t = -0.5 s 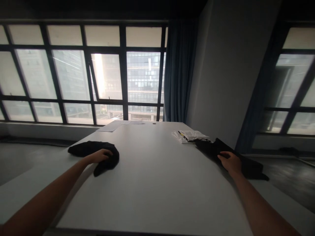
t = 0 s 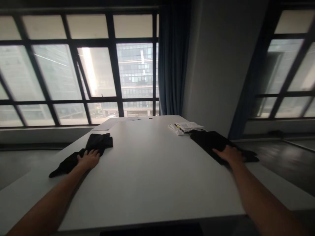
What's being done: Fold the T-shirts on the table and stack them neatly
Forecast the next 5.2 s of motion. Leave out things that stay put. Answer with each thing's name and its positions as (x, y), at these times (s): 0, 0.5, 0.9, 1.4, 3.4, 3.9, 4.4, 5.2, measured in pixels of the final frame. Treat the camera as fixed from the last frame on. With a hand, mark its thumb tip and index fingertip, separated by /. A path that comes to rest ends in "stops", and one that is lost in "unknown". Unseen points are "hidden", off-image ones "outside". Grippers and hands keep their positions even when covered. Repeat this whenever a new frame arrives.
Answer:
plain black T-shirt: (85, 153) (79, 157) (79, 157) (79, 157) hidden hidden hidden hidden
plain black T-shirt: (219, 146) (180, 142) (154, 144) (140, 143) (102, 137) (99, 142) stops
white T-shirt: (188, 126) (188, 126) (188, 126) (188, 126) (190, 125) (180, 122) (172, 158) (110, 118)
left hand: (98, 154)/(97, 149) (147, 156)/(140, 140) (141, 145)/(138, 148) (130, 131)/(128, 131) (117, 141)/(119, 139) (144, 152)/(143, 147) (169, 160)/(168, 144) (102, 107)/(96, 104)
right hand: (213, 149)/(222, 148) (177, 121)/(178, 121) (177, 121)/(180, 121) (156, 116)/(155, 114) (182, 135)/(183, 132) (186, 118)/(184, 116) (170, 151)/(167, 147) (168, 125)/(164, 124)

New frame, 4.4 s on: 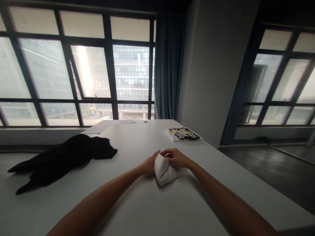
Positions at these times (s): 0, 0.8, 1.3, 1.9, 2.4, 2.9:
white T-shirt: (165, 170) (98, 123) (83, 138) (66, 154) (70, 153) (74, 152)
black T-shirt with yellow print: (184, 134) (184, 134) (184, 134) (184, 134) (178, 129) (164, 146)
left hand: (162, 170)/(162, 152) (90, 111)/(83, 107) unknown
right hand: (163, 160)/(160, 155) (161, 131)/(158, 129) (175, 153)/(173, 153) (178, 149)/(177, 147) (180, 143)/(178, 139) (165, 136)/(165, 127)

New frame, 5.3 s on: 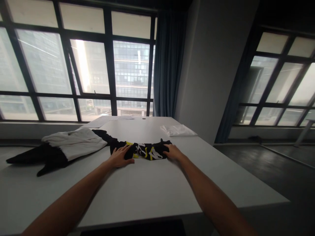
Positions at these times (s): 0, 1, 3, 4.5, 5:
black T-shirt with yellow print: (142, 151) (72, 139) (70, 141) stops
white T-shirt: (179, 130) (179, 130) (167, 139) (144, 144) (111, 142)
left hand: (134, 161)/(132, 144) (103, 137)/(100, 134) (143, 152)/(144, 152) (126, 130)/(126, 129) unknown
right hand: (164, 153)/(163, 145) (161, 153)/(159, 150) (191, 139)/(192, 137) (168, 142)/(167, 141) (168, 149)/(167, 149)

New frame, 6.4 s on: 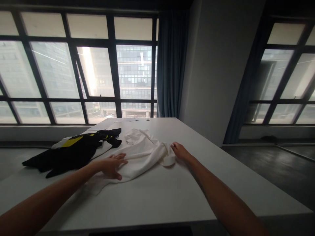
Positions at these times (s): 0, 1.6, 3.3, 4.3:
white T-shirt: (138, 156) (152, 159) (153, 153) (163, 149)
left hand: (121, 177)/(127, 162) (142, 141)/(140, 139) unknown
right hand: (171, 146)/(170, 148) (171, 141)/(175, 134) (183, 147)/(182, 147) (186, 151)/(186, 149)

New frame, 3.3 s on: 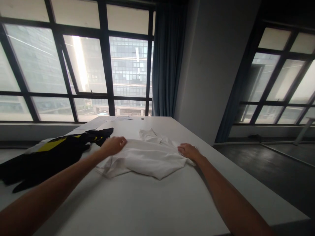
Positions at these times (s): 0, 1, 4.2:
white T-shirt: (147, 156) (158, 152) (149, 167)

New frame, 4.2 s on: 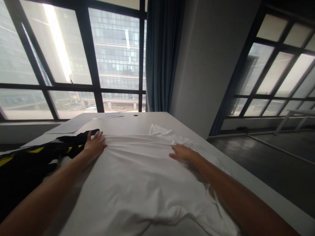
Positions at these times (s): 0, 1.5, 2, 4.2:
white T-shirt: (145, 180) (143, 173) (138, 169) (138, 156)
left hand: (108, 145)/(107, 141) (115, 161)/(113, 152) (112, 147)/(113, 146) unknown

